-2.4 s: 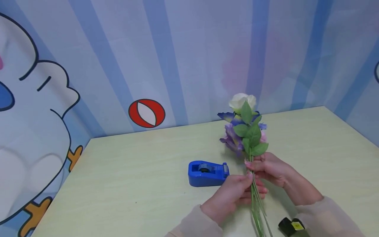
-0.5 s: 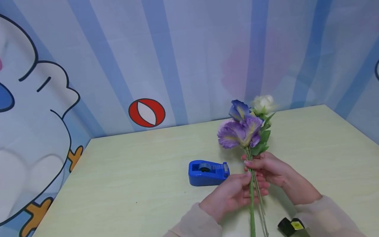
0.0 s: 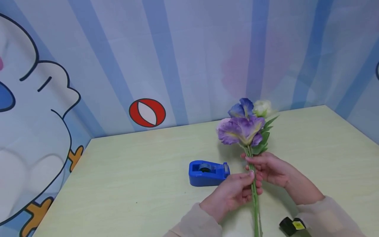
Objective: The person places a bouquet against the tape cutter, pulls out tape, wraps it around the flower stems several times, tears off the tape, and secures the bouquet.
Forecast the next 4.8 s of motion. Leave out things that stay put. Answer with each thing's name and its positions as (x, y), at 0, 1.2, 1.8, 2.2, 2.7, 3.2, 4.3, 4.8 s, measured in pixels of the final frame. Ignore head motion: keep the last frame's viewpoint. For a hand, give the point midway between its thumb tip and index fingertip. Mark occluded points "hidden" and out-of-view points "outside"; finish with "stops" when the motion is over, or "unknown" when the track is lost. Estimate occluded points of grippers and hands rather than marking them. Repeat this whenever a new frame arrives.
bouquet of artificial flowers: (247, 138) (250, 140) (247, 140) (245, 140) (247, 140) (244, 138) (238, 141) (236, 143)
left hand: (254, 171) (252, 168) (250, 170) (250, 170) (247, 169) (247, 168) (245, 169) (242, 167)
right hand: (239, 155) (241, 158) (240, 161) (238, 162) (238, 159) (239, 159) (235, 163) (234, 161)

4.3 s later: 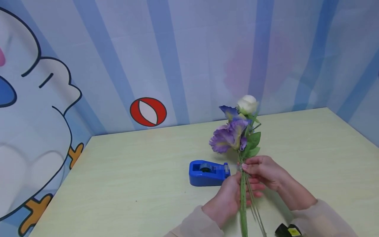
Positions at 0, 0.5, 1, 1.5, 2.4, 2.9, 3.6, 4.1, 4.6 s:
bouquet of artificial flowers: (239, 142) (237, 143) (234, 145) (233, 144) (228, 146) (228, 146) (229, 147) (235, 146) (242, 137)
left hand: (246, 170) (243, 168) (243, 167) (242, 168) (239, 175) (238, 174) (238, 175) (243, 175) (246, 168)
right hand: (236, 163) (235, 162) (233, 162) (231, 162) (230, 167) (228, 167) (229, 167) (234, 166) (238, 157)

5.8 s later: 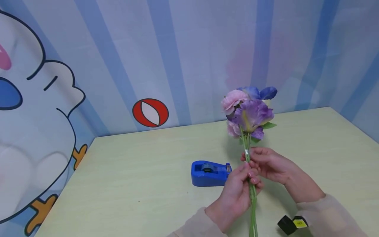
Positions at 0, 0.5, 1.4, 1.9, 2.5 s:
bouquet of artificial flowers: (248, 128) (240, 130) (249, 128) (252, 128) (248, 135)
left hand: (246, 159) (242, 160) (252, 164) (258, 173) (262, 174)
right hand: (241, 153) (262, 142) (242, 154) (247, 152) (244, 154)

